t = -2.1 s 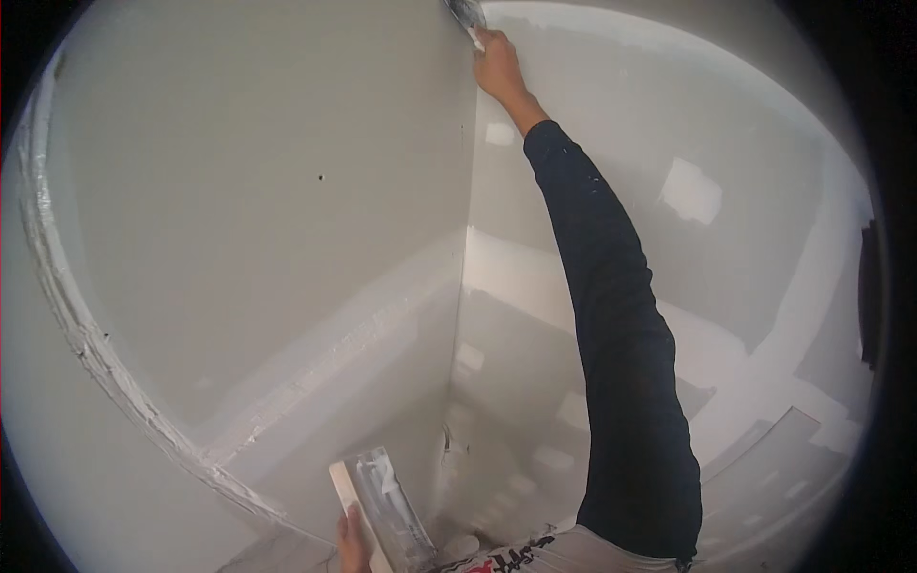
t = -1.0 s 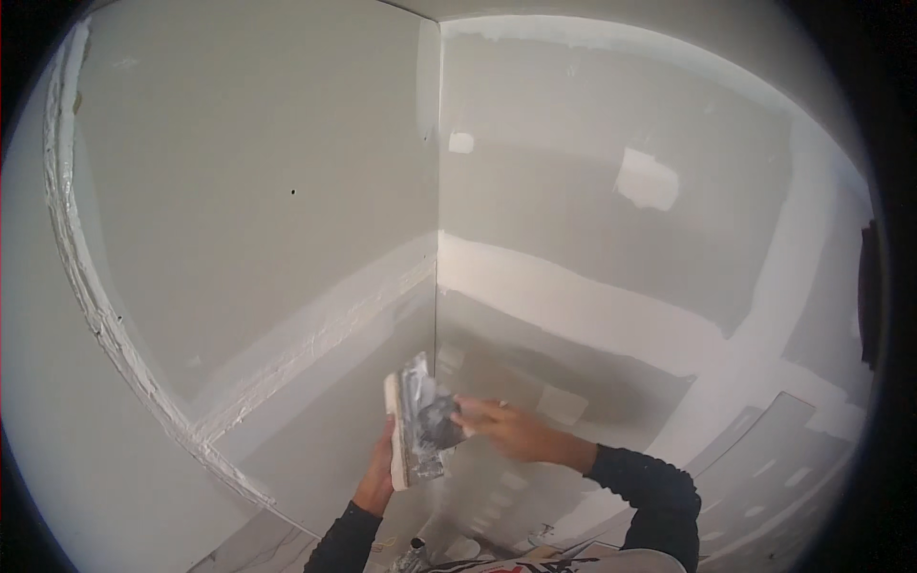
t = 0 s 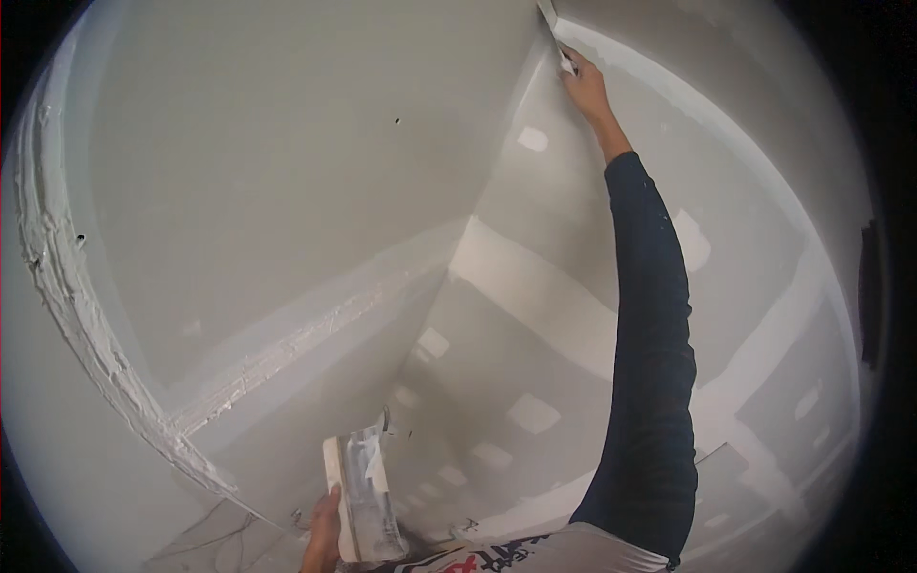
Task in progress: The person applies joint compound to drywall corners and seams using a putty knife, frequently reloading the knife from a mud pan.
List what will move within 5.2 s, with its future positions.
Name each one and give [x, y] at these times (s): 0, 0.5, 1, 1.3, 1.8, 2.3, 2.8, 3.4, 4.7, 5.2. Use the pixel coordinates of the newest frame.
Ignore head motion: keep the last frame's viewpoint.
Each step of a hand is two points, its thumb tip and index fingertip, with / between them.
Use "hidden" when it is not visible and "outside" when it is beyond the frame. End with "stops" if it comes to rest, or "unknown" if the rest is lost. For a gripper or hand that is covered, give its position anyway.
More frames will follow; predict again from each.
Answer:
small putty knife with white handle: [555, 32] [548, 58] [451, 241] [406, 361] [445, 459] [451, 449] [520, 146] [475, 123] [472, 432] [440, 425]
wide metal blade with wooden grip: [364, 497] [357, 495] [348, 490] [351, 489] [379, 459] [400, 404] [352, 457] [318, 466] [357, 382] [383, 391]
left hand: [334, 485]/[352, 482] [331, 485]/[348, 483] [326, 474]/[340, 473] [335, 475]/[351, 474] [367, 440]/[375, 442] [390, 419]/[382, 399] [340, 453]/[336, 441] [305, 462]/[303, 456] [343, 381]/[343, 371] [370, 402]/[361, 381]
right hand: [567, 62]/[568, 35] [555, 90]/[556, 58] [467, 272]/[466, 239] [433, 396]/[420, 369] [472, 479]/[458, 459] [470, 473]/[455, 461] [522, 182]/[531, 155] [480, 159]/[487, 126] [470, 464]/[465, 444] [449, 449]/[435, 438]

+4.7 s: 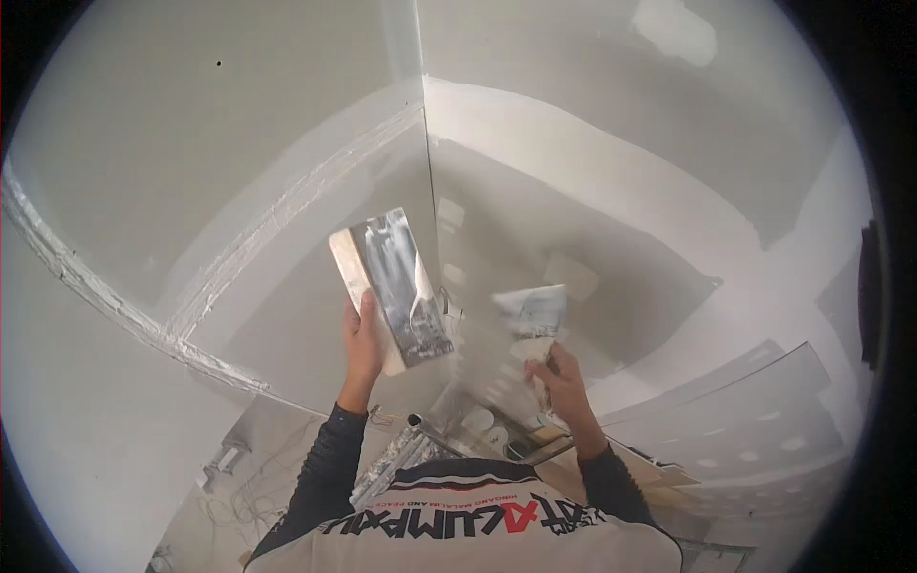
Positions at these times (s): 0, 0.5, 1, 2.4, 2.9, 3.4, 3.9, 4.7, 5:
small putty knife with white handle: [533, 324] [483, 320] [457, 341] [447, 365] [463, 431] [506, 402] [460, 434] [474, 44] outside
wide metal blade with wooden grip: [391, 291] [407, 294] [421, 323] [419, 343] [405, 318] [425, 360] [421, 386] [418, 429] [432, 424]
left hand: [369, 293]/[379, 283] [391, 309]/[387, 289] [399, 306]/[422, 309] [392, 327]/[417, 331] [380, 299]/[388, 291] [435, 328]/[435, 322] [447, 367]/[433, 371] [409, 403]/[417, 401] [421, 406]/[424, 408]
right hand: [534, 364]/[527, 339] [495, 348]/[483, 336] [505, 353]/[474, 330] [497, 382]/[462, 355] [486, 445]/[482, 435] [533, 403]/[534, 410] [491, 431]/[483, 432] [471, 93]/[471, 52] outside

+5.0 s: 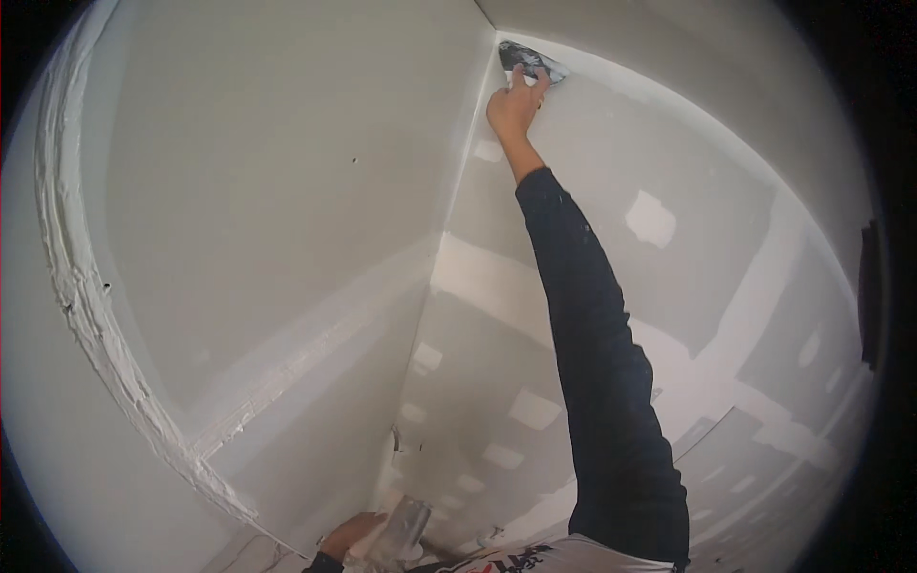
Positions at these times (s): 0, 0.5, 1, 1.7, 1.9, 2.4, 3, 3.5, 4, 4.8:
small putty knife with white handle: [527, 64] [526, 55] [510, 115] [474, 232] [451, 388] [528, 244] [485, 155] [480, 156] [556, 269] [426, 532]
wide metal blade with wooden grip: [397, 534] [397, 533] [397, 541] [392, 521] [413, 483] [395, 492] [372, 523] [371, 519] [379, 523] outside
left hand: [388, 518]/[382, 521] [376, 519]/[375, 525] [386, 523]/[383, 532] [381, 503]/[380, 503] [394, 471]/[404, 476] [377, 477]/[395, 479] [355, 511]/[373, 511] [354, 507]/[370, 506] [360, 508]/[378, 509] outside
right hand: [507, 89]/[519, 63] [497, 71]/[512, 50] [480, 138]/[496, 114] [460, 271]/[467, 234] [465, 424]/[454, 397] [560, 282]/[538, 251] [519, 167]/[502, 156] [516, 169]/[496, 158] [562, 301]/[564, 276] [446, 531]/[431, 538]

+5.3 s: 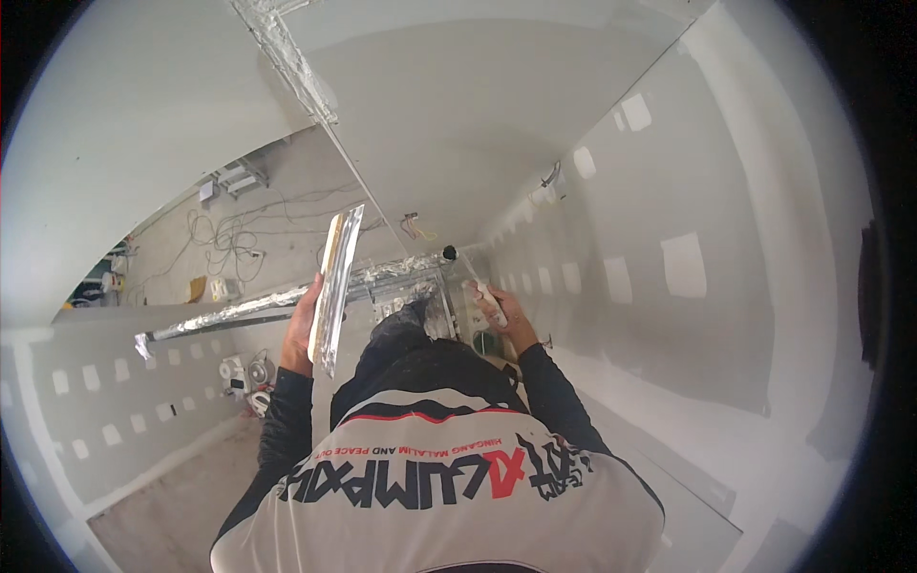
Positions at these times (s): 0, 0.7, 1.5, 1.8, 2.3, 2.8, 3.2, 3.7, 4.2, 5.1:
small putty knife with white handle: [479, 284] [527, 282] [573, 221] [635, 247] [571, 240] [595, 201] [654, 281] [604, 298] [520, 269] hidden
wide metal blade with wooden grip: [335, 288] [408, 200] [529, 215] [538, 185] [554, 148] [540, 200] [549, 155] [551, 178] [539, 203] [480, 227]
left hand: [315, 271]/[335, 284] [381, 194]/[389, 188] [515, 180]/[530, 195] [522, 149]/[536, 164] [529, 145]/[542, 132] [530, 164]/[542, 176] [532, 121]/[541, 128] [588, 162]/[581, 152] [577, 202]/[562, 183] [489, 203]/[489, 213]
right hand: [490, 280]/[476, 284] [537, 308]/[529, 296] [588, 271]/[598, 235] [620, 289]/[635, 257] [567, 279]/[566, 258] [611, 258]/[614, 215] [633, 312]/[642, 298] [627, 318]/[628, 330] [548, 287]/[542, 286] unknown

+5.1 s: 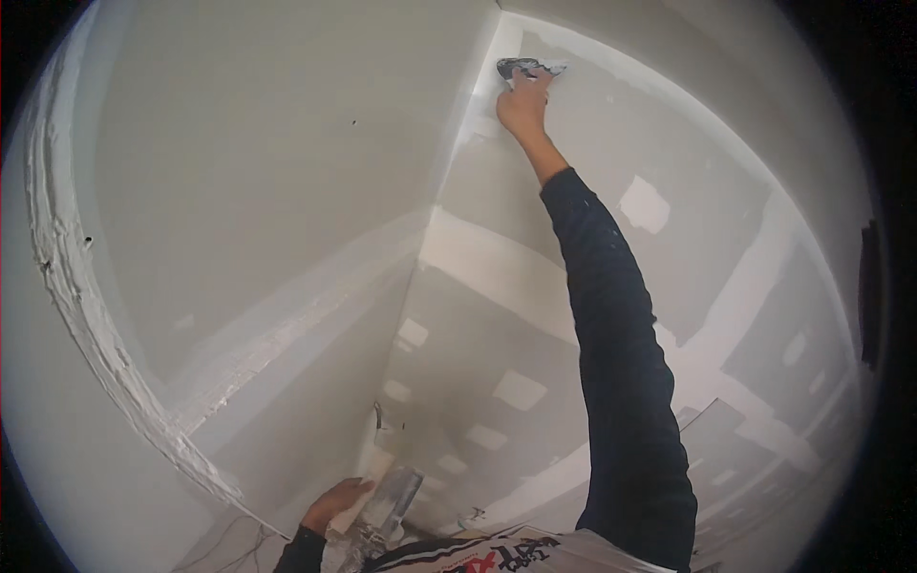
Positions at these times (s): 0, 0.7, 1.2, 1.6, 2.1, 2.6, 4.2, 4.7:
small putty knife with white handle: [527, 72] [484, 146] [462, 229] [530, 83] [535, 34] [534, 39] [456, 489] hidden
wide metal blade with wooden grip: [380, 499] [365, 519] [357, 519] [343, 520] [351, 509] [344, 518] [401, 490] [472, 527]
left hand: [373, 480]/[373, 484] [357, 495]/[356, 497] [348, 498]/[349, 499] [331, 504]/[332, 505] [330, 505]/[330, 506] [332, 504]/[329, 507] [392, 471]/[392, 476] [479, 509]/[472, 519]
right hand: [512, 89]/[519, 66] [460, 173]/[475, 144] [438, 261]/[450, 232] [504, 112]/[518, 83] [503, 47]/[518, 30] [511, 53]/[523, 33] [470, 517]/[460, 489] outside

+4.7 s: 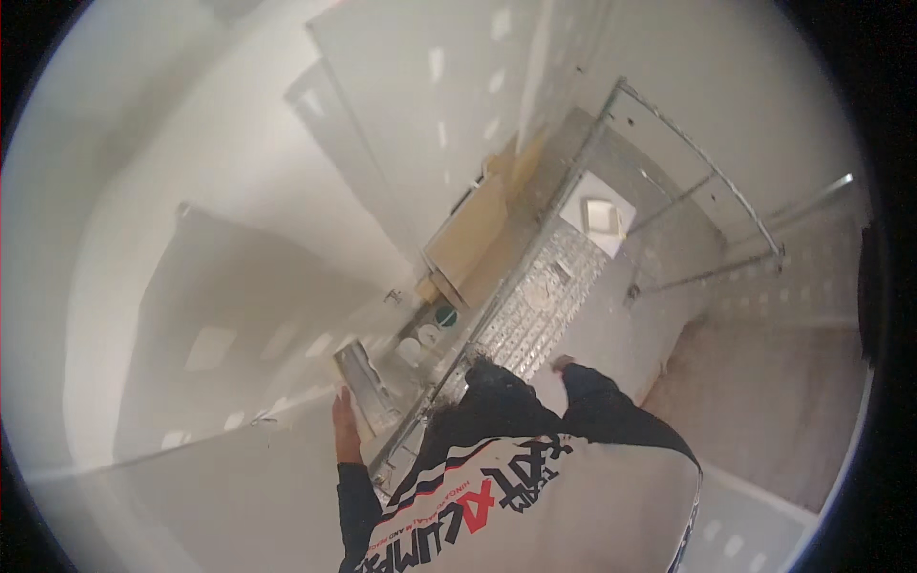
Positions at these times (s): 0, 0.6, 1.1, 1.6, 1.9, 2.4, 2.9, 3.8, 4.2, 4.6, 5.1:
small putty knife with white handle: hidden hidden [582, 325] [614, 239] [577, 227] [578, 229] [620, 203] [628, 122] [615, 71] [558, 120] [496, 83]
wide metal blade with wooden grip: [365, 388] [382, 391] [458, 306] [553, 232] [535, 220] [536, 226] [570, 202] [589, 114] [546, 82] [455, 65] [447, 143]
left hand: [344, 383]/[358, 381] [366, 381]/[378, 383] [445, 302]/[449, 302] [525, 224]/[519, 228] [548, 224]/[539, 228] [538, 224]/[531, 229] [567, 193]/[559, 197] [576, 96]/[579, 107] [529, 68]/[539, 78] [442, 65]/[433, 65] [420, 146]/[416, 143]
right hand: [554, 361]/[553, 356] [556, 420]/[554, 417] [584, 333]/[586, 331] [585, 249]/[582, 231] [593, 229]/[595, 231] [577, 235]/[579, 232] [620, 213]/[621, 205] [643, 153]/[638, 126] [639, 96]/[627, 85] [596, 133]/[572, 121] [532, 85]/[508, 61]

